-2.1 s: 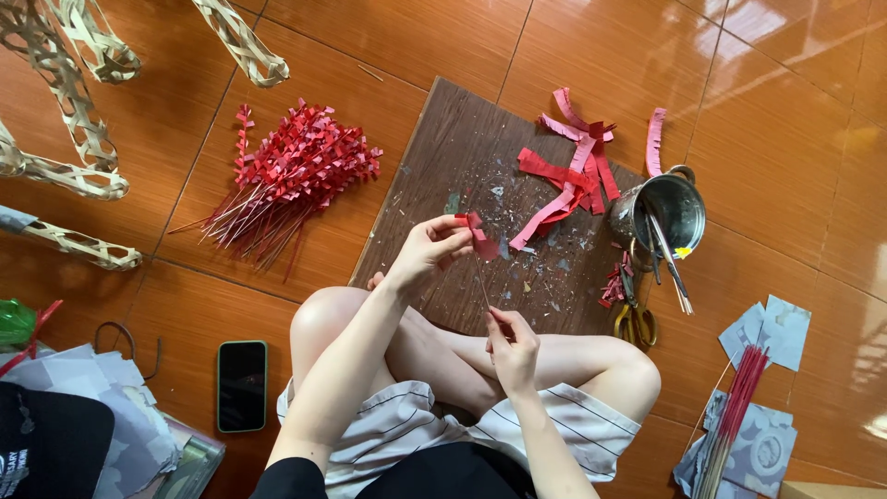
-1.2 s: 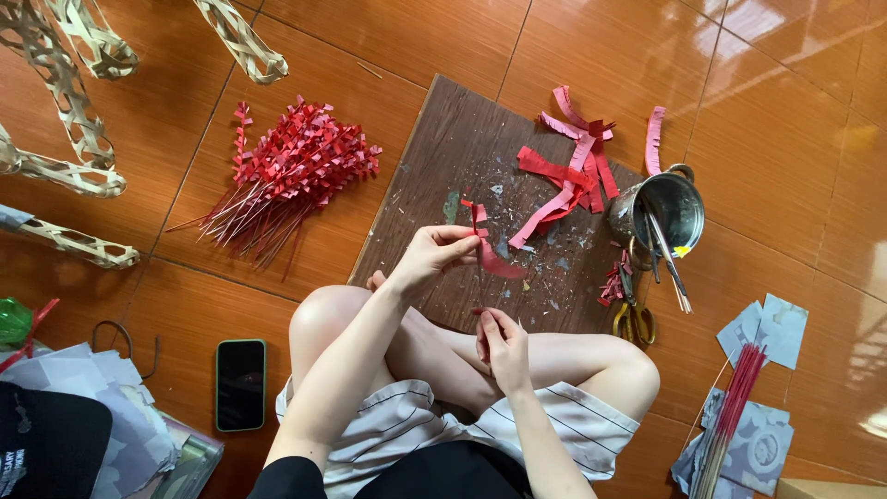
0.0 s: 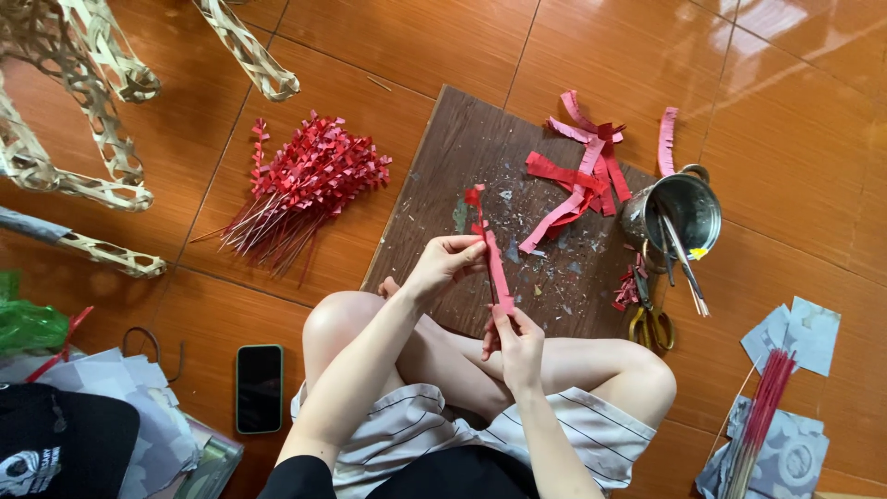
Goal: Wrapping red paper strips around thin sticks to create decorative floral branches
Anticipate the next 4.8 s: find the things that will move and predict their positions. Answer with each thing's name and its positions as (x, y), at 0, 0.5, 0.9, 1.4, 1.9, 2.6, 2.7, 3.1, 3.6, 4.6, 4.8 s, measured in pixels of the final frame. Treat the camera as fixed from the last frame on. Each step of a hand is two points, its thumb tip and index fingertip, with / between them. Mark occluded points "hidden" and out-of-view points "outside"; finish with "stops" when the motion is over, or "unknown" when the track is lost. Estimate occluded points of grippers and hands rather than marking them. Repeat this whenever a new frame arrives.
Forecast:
thin stick wrapped with red fringed paper: (486, 249) (483, 240) (475, 238) (482, 232) (483, 243) (491, 233) (492, 234) (463, 215) (454, 220) stops
thin glue applicator stick: hidden hidden hidden hidden (649, 244) (681, 254) (681, 251) (640, 252) (517, 297) (644, 280) (688, 262)
left hand: (485, 243)/(488, 239) (483, 241)/(485, 237) (481, 240)/(479, 237) (486, 249)/(488, 243) (492, 254)/(488, 252) (503, 241)/(494, 244) (505, 240)/(496, 243) (471, 216)/(463, 219) (460, 221)/(453, 222) (460, 222)/(452, 222) (471, 224)/(462, 226)
right hand: (497, 306)/(485, 314) (492, 303)/(485, 301) (488, 303)/(481, 296) (495, 295)/(485, 293) (641, 256)/(638, 256) (696, 256)/(698, 256) (699, 254)/(698, 257) (651, 314)/(648, 307) (551, 332)/(545, 326) (626, 327)/(623, 313) (699, 303)/(701, 291)

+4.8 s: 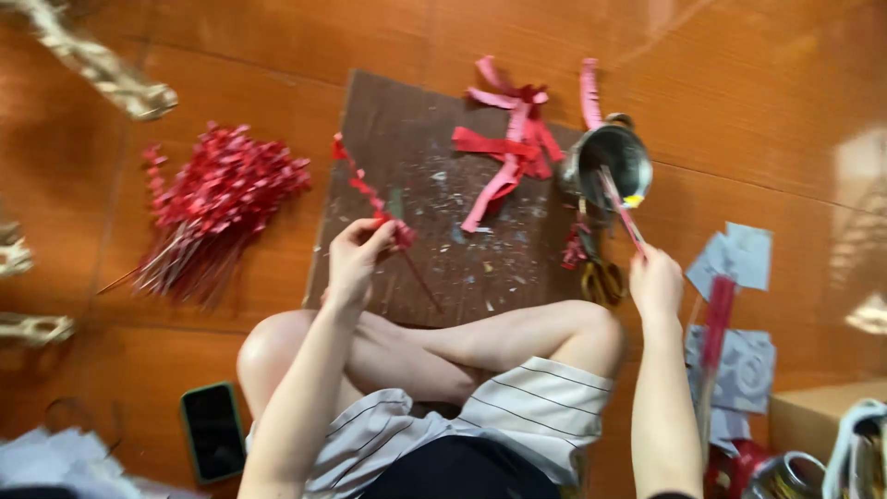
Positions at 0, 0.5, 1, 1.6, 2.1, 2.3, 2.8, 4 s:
thin stick wrapped with red fringed paper: (383, 220) (367, 218) (381, 208) (383, 206) (384, 193) (385, 194) (377, 199) (226, 201)
left hand: (397, 221)/(389, 224) (380, 218)/(375, 221) (396, 224)/(394, 213) (402, 231)/(405, 230) (401, 232)/(404, 228) (405, 234)/(408, 234) (398, 239)/(403, 240) (259, 208)/(267, 223)
right hand: (638, 252)/(638, 241) (425, 282)/(421, 271) (423, 277)/(412, 279) (429, 279)/(428, 276) (419, 286)/(423, 274) (429, 285)/(419, 287) (433, 276)/(430, 268) (482, 305)/(472, 302)

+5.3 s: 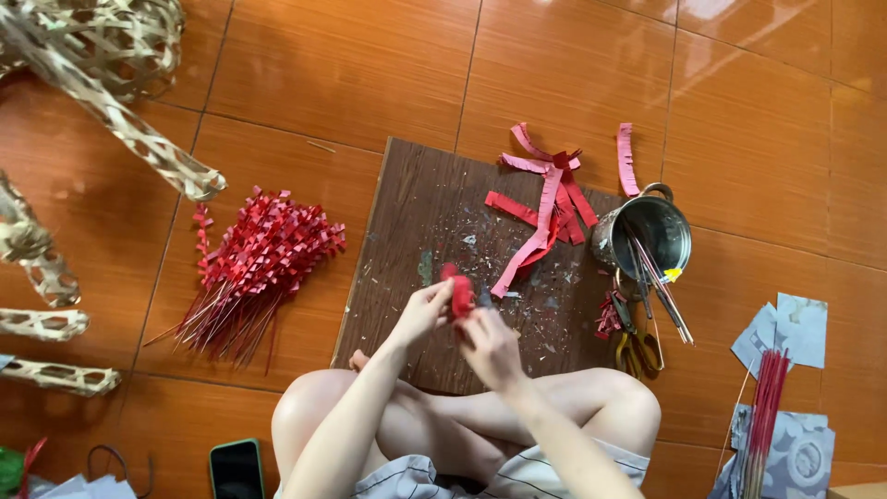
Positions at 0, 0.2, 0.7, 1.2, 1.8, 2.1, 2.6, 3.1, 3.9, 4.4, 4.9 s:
red fringed paper strip: (459, 292) (426, 298) (439, 327) (445, 324) (443, 334) (454, 345) (452, 327) (456, 321) (439, 312) (430, 319) (420, 324)
thin red-tipped bamboo stick: hidden hidden hidden hidden hidden hidden hidden hidden (646, 268) (550, 334) (465, 349)
left hand: (456, 282)/(461, 281) (438, 283)/(442, 276) (436, 312)/(442, 296) (454, 339)/(442, 297) (451, 342)/(445, 308) (459, 346)/(458, 322) (440, 316)/(440, 312) (437, 303)/(438, 301) (430, 306)/(434, 302) (429, 304)/(433, 301) (419, 301)/(431, 296)
right hand: (461, 324)/(464, 324) (455, 356)/(454, 354) (448, 349)/(448, 336) (458, 319)/(459, 316) (456, 324)/(456, 322) (455, 337)/(459, 333) (653, 276)/(654, 284) (662, 279)/(663, 277) (656, 294)/(648, 287) (571, 384)/(561, 369) (509, 408)/(497, 393)

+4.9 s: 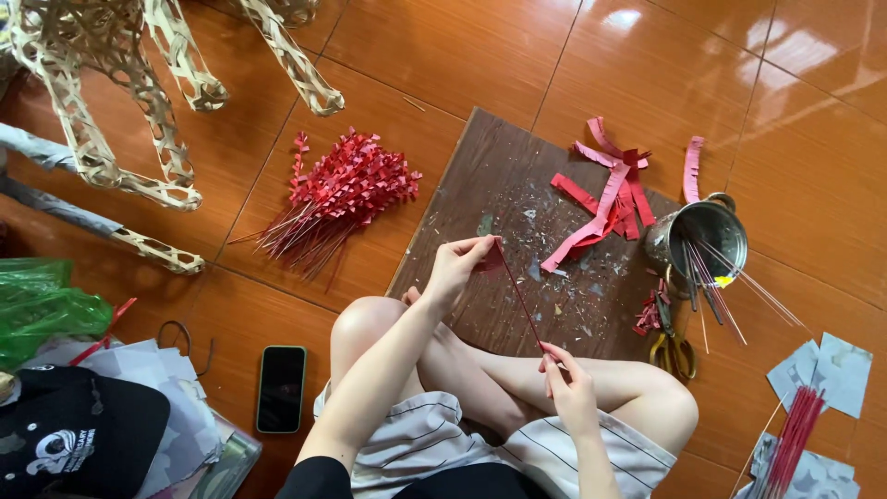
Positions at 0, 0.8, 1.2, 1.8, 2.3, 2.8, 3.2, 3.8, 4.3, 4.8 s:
red fringed paper strip: (489, 258) (492, 257) (493, 261) (494, 258) (490, 251) (497, 271) (513, 254) (500, 264) (501, 262) (508, 255)
left hand: (490, 240)/(500, 240) (498, 254)/(496, 252) (494, 250)/(500, 248) (493, 250)/(500, 246) (494, 252)/(499, 239) (497, 253)/(498, 236) (488, 242)/(493, 232) (505, 263)/(506, 233) (508, 264)/(501, 236) (512, 272)/(513, 263)
right hand: (549, 360)/(539, 347) (533, 365)/(523, 353) (532, 365)/(524, 354) (535, 362)/(533, 351) (539, 359)/(539, 346) (540, 354)/(540, 353) (543, 356)/(540, 350) (536, 362)/(528, 357) stops

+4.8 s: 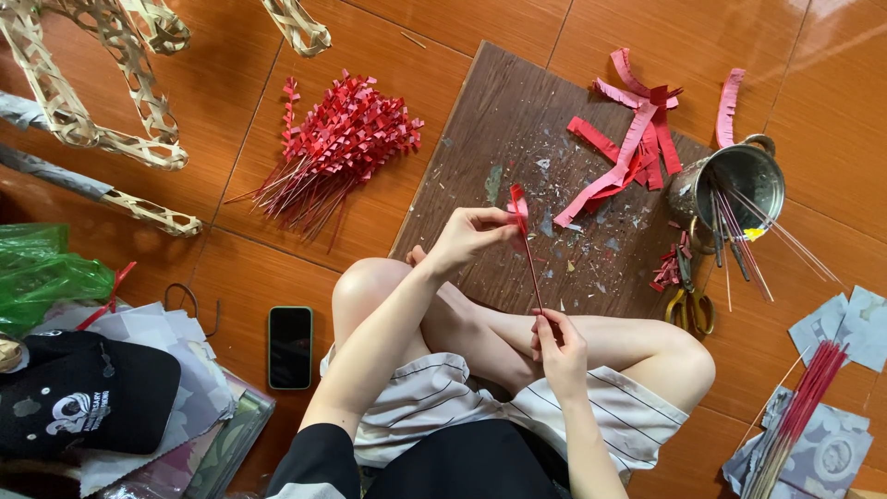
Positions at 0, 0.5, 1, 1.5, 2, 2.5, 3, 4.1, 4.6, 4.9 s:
red fringed paper strip: (518, 211) (517, 220) (515, 211) (523, 227) (521, 239) (529, 241) (522, 240) (510, 216) (496, 200) (476, 178)
thin red-tipped bamboo stick: (531, 263) (528, 264) (523, 263) (522, 260) (519, 257) (525, 244) (519, 242) (515, 233) (514, 230) (500, 213)
short red paper scrap: hidden hidden hidden hidden hidden hidden hidden hidden (538, 266) (583, 276)
left hand: (522, 230)/(523, 220) (527, 234)/(523, 220) (520, 222)/(506, 197) (517, 221)/(514, 220) (528, 233)/(525, 225) (536, 242)/(530, 234) (530, 235)/(526, 235) (534, 239)/(530, 233) (529, 244)/(526, 239) (516, 223)/(510, 220)
right hand: (543, 319)/(533, 312) (543, 317)/(536, 311) (534, 319)/(536, 312) (538, 313)/(536, 306) (525, 308)/(531, 301) (520, 295)/(530, 290) (535, 284)/(543, 278) (530, 283)/(539, 263) (534, 280)/(538, 278) (596, 270)/(599, 268)

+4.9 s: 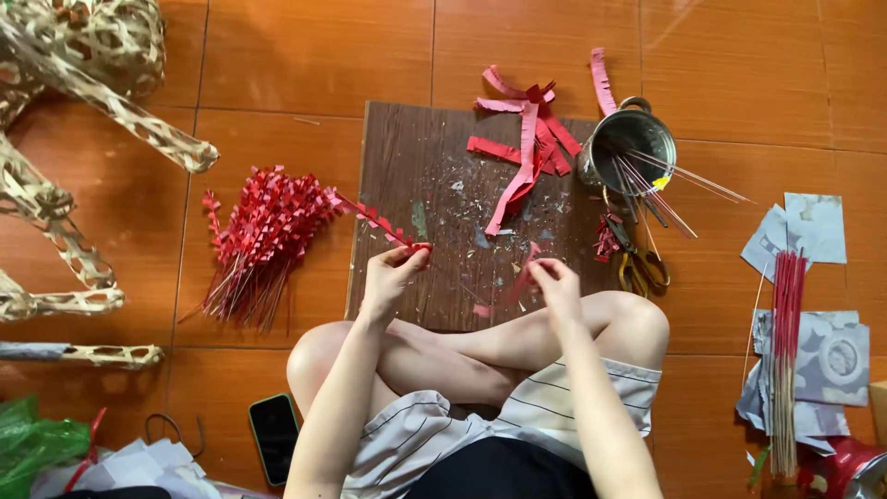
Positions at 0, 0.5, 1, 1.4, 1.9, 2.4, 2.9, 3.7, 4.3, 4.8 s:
red fringed paper strip: (381, 225) (412, 203) (415, 214) (414, 221) (406, 217) (395, 220) (390, 217) (386, 226) (386, 226) (396, 228)
thin red-tipped bamboo stick: (414, 247) (437, 233) (448, 237) (455, 247) (450, 244) (439, 238) (434, 238) (432, 233) (432, 233) (438, 245)
thin glue applicator stick: hidden hidden hidden (641, 177) (653, 183) (677, 187) (678, 175) (512, 268) (522, 264) (645, 196)
short red paper scrap: (524, 274) (550, 275) stops
left hand: (430, 251)/(427, 250) (456, 243)/(450, 234) (469, 241)/(463, 242) (461, 245)/(453, 253) (449, 234)/(439, 245) (435, 228)/(422, 243) (433, 227)/(426, 243) (424, 223)/(423, 238) (419, 224)/(420, 241) (438, 238)/(431, 252)
right hand: (529, 266)/(533, 263) (471, 271)/(460, 278) (492, 262)/(487, 261) (641, 194)/(647, 195) (677, 202)/(680, 203) (723, 217)/(723, 222) (716, 214)/(715, 215) (576, 297)/(570, 292) (581, 292)/(574, 288) (655, 225)/(655, 223)

